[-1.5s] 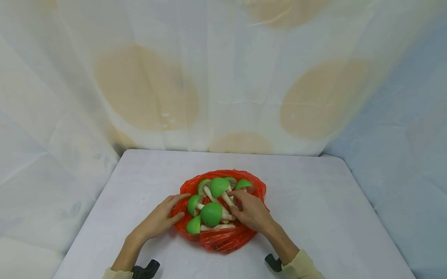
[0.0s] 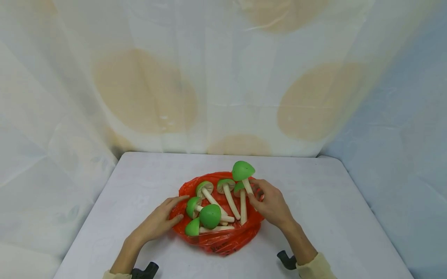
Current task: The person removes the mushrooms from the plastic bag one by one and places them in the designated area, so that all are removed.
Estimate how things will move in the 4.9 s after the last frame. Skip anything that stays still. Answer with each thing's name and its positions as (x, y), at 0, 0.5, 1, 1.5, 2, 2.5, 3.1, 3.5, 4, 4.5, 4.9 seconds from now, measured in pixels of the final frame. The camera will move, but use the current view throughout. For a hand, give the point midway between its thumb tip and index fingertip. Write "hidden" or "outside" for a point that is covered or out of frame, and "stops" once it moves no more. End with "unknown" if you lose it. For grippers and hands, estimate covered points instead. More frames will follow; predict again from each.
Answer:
green-capped mushroom with long white stem: (247, 183) (253, 181) (258, 180) (266, 178) (270, 181) (274, 184) (273, 189) stops
right hand: (249, 189) (255, 187) (261, 184) (268, 184) (272, 187) (276, 190) (276, 194) (277, 196) stops

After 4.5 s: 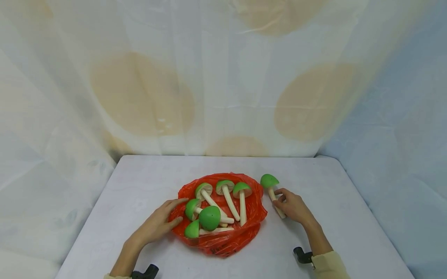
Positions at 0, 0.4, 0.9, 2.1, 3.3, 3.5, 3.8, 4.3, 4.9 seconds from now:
right hand: (275, 198) (275, 198) (274, 198) (275, 187) (235, 204) (229, 210) (227, 216) (224, 217) (220, 219)

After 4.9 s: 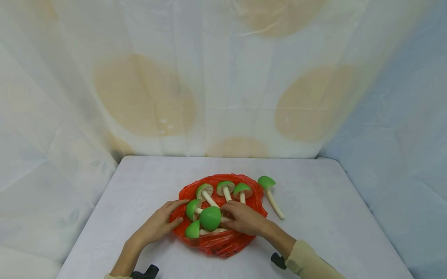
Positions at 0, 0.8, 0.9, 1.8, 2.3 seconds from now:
green-capped mushroom with short white stem: (212, 219) (213, 220) (213, 220) (215, 215) (224, 201)
right hand: (220, 220) (219, 221) (219, 221) (221, 217) (228, 205)

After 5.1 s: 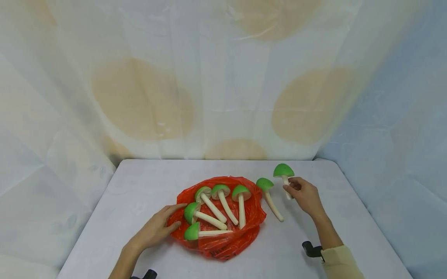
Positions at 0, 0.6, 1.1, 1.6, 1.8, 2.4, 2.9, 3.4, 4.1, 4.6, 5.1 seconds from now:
green-capped mushroom with short white stem: (285, 177) (284, 183) (284, 185) (285, 187) stops
right hand: (287, 183) (287, 188) (287, 191) (288, 192) (288, 192) (289, 193) (281, 185) (246, 192) (243, 203) stops

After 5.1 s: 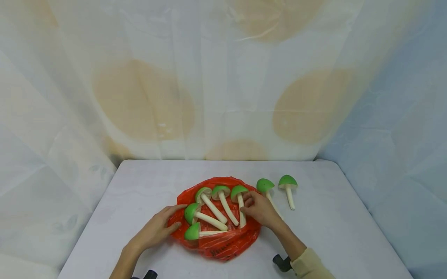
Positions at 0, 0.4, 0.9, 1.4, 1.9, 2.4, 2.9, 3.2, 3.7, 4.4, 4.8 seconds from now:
green-capped mushroom with long white stem: (240, 201) (238, 196) (240, 187) (263, 174) (285, 174) (304, 178) (309, 185) (309, 189) (307, 192) stops
right hand: (243, 204) (241, 199) (243, 191) (266, 178) (287, 177) (305, 180) (311, 186) (312, 190) stops

